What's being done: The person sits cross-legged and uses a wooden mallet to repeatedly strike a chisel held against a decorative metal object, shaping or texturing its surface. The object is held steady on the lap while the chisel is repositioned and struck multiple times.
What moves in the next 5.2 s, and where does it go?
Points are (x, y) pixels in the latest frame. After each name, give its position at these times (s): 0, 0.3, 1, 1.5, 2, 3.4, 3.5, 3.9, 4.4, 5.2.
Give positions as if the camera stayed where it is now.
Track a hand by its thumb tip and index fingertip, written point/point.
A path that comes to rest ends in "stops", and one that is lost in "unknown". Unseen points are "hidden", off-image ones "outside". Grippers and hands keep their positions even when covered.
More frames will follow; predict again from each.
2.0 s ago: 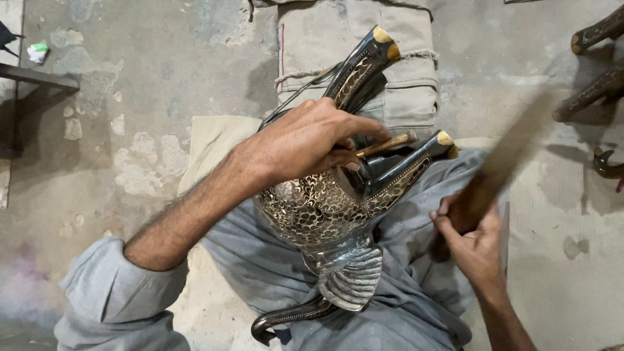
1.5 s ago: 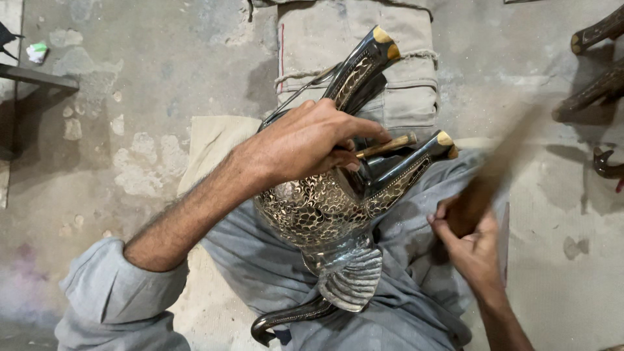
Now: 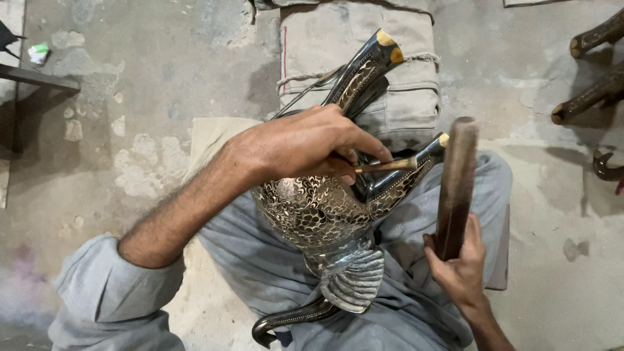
wooden mallet stick: (456, 190) (501, 218) (448, 217) (488, 175) (502, 145) (515, 106) (450, 137) (491, 121) (469, 142) (474, 147)
small metal chisel: (385, 167) (385, 176) (393, 132) (380, 133) (378, 133) (370, 118) (370, 118) (371, 120) (373, 122) (376, 124)
left hand: (351, 178)/(384, 158) (348, 181)/(389, 169) (354, 144)/(396, 123) (353, 153)/(382, 120) (350, 158)/(379, 124) (350, 148)/(369, 110) (351, 148)/(369, 111) (350, 147)/(368, 113) (351, 143)/(375, 112) (351, 148)/(373, 116)
right hand: (423, 240)/(440, 219) (425, 238)/(444, 232) (429, 252)/(457, 231) (440, 236)/(462, 222) (447, 205)/(468, 178) (472, 175)/(492, 139) (475, 190)/(483, 145) (474, 177)/(495, 142) (463, 191)/(484, 148) (457, 196)/(477, 165)

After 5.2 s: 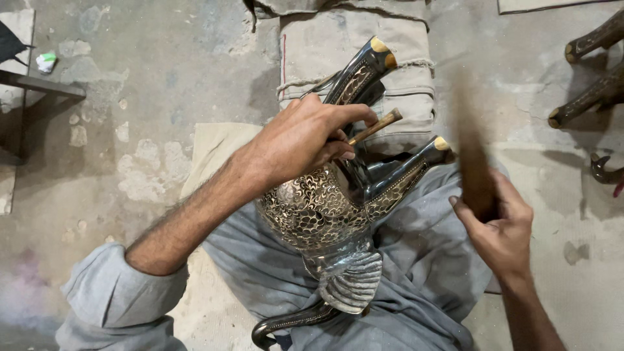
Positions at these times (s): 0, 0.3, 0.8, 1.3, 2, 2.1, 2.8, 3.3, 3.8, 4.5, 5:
wooden mallet stick: (472, 151) (490, 153) (487, 156) (486, 159) (468, 124) (464, 118) (449, 113) (458, 93) (468, 97) (481, 81) (478, 90)
small metal chisel: (374, 129) (375, 130) (376, 132) (377, 133) (360, 108) (361, 108) (355, 106) stops
left hand: (350, 152)/(371, 121) (354, 152)/(375, 121) (355, 154)/(376, 123) (354, 151)/(375, 123) (348, 140)/(357, 101) (349, 143)/(359, 99) (345, 137)/(353, 99) (347, 137)/(345, 92) (346, 138)/(346, 93) (346, 130)/(351, 93) (348, 132)/(351, 94)
right hand: (456, 200)/(475, 168) (457, 197)/(475, 173) (456, 202)/(473, 176) (453, 203)/(471, 175) (473, 183)/(493, 136) (476, 175)/(495, 127) (484, 158)/(485, 109) (494, 139)/(499, 89) (491, 143)/(491, 92) (493, 141)/(511, 88) (492, 143)/(508, 91)

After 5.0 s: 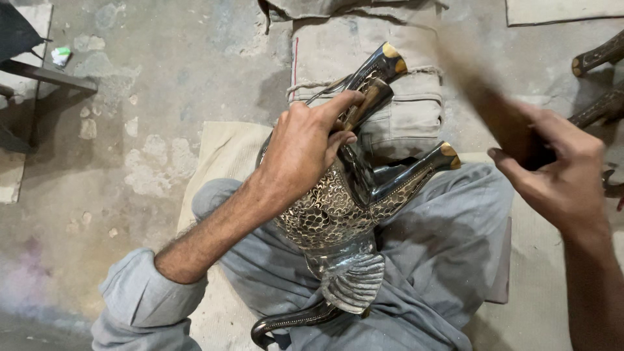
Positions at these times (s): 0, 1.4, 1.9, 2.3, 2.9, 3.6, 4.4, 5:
wooden mallet stick: (485, 99) (474, 104) (461, 124) (489, 145) (513, 174) (482, 170) (454, 193) (484, 107)
small metal chisel: (363, 105) (364, 109) (370, 112) (362, 98) (371, 140) (377, 157) (379, 162) (365, 131)
left hand: (354, 136)/(359, 98) (351, 141)/(360, 98) (359, 145)/(368, 104) (348, 129)/(362, 93) (346, 166)/(370, 127) (346, 168)/(376, 150) (342, 169)/(376, 156) (344, 157)/(362, 121)
right hand: (497, 152)/(514, 101) (495, 163)/(507, 112) (494, 182)/(493, 125) (491, 198)/(509, 161) (471, 230)/(488, 223) (455, 205)/(483, 188) (444, 227)/(458, 217) (471, 191)/(514, 146)

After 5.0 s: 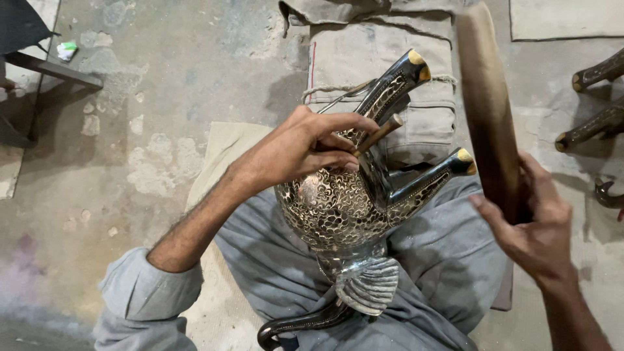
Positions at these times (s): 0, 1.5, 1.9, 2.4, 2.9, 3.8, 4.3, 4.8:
wooden mallet stick: (490, 117) (505, 137) (468, 139) (453, 147) (453, 150) (511, 149) (510, 158) (464, 163)
left hand: (355, 161)/(374, 126) (353, 166)/(373, 130) (353, 163)/(372, 130) (354, 161)/(375, 128) (355, 164)/(377, 129) (358, 167)/(383, 132) (358, 168)/(382, 135) (353, 157)/(375, 130)
right hand: (476, 199)/(519, 155) (487, 195)/(510, 148) (497, 195)/(510, 153) (488, 202)/(497, 156) (481, 199)/(487, 160) (483, 194)/(505, 167) (481, 197)/(502, 169) (469, 207)/(485, 166)

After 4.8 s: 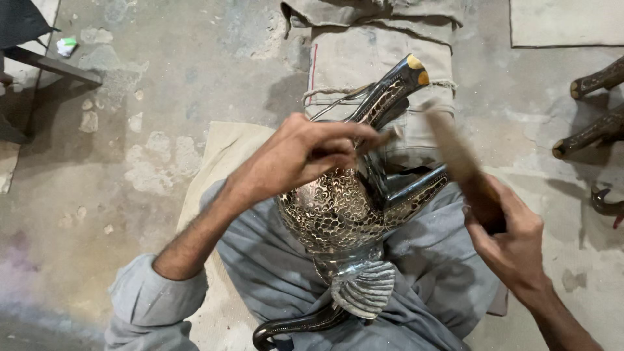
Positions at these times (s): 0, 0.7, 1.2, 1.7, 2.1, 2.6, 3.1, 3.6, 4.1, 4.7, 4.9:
wooden mallet stick: (462, 168) (512, 105) (508, 131) (516, 171) (481, 123) (502, 75) (488, 75) (542, 79) (503, 79) (497, 98) (498, 87)
small metal chisel: (376, 142) (375, 137) (382, 148) (388, 161) (365, 124) stops
left hand: (351, 159)/(375, 133) (358, 165)/(373, 126) (360, 171)/(384, 135) (355, 178)/(386, 150) (356, 155)/(363, 115) (357, 155)/(359, 110) (351, 153)/(355, 114) stops
right hand: (467, 212)/(483, 171) (467, 183)/(483, 160) (457, 187)/(470, 180) (453, 203)/(467, 194) (466, 207)/(496, 168) (494, 151)/(524, 95) (505, 125)/(514, 67) (499, 125)/(521, 65) (505, 133)/(522, 84) (494, 151)/(506, 110) (502, 143)/(513, 87)

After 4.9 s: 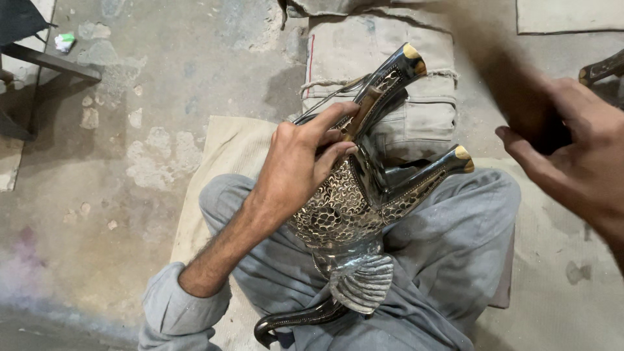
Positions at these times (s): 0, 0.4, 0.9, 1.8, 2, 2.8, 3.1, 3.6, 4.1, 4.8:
wooden mallet stick: (502, 76) (511, 69) (453, 93) (517, 60) (463, 76) (501, 68) (450, 98) (443, 101) (435, 99) (526, 89)
small metal chisel: (362, 113) (359, 115) (354, 114) (357, 115) (358, 116) (357, 117) (353, 111) (361, 114) (360, 115) (374, 120)
left hand: (350, 146)/(353, 105) (350, 147)/(349, 107) (348, 147)/(343, 105) (350, 147)/(349, 106) (348, 148)/(346, 108) (349, 149)/(350, 109) (349, 142)/(350, 93) (354, 148)/(358, 102) (357, 145)/(358, 99) (358, 152)/(372, 106)
right hand: (505, 134)/(517, 77) (515, 133)/(532, 75) (526, 141)/(502, 79) (506, 121)/(526, 68) (513, 130)/(506, 70) (496, 133)/(502, 84) (500, 145)/(488, 90) (503, 142)/(485, 93) (499, 149)/(482, 93) (488, 154)/(509, 121)

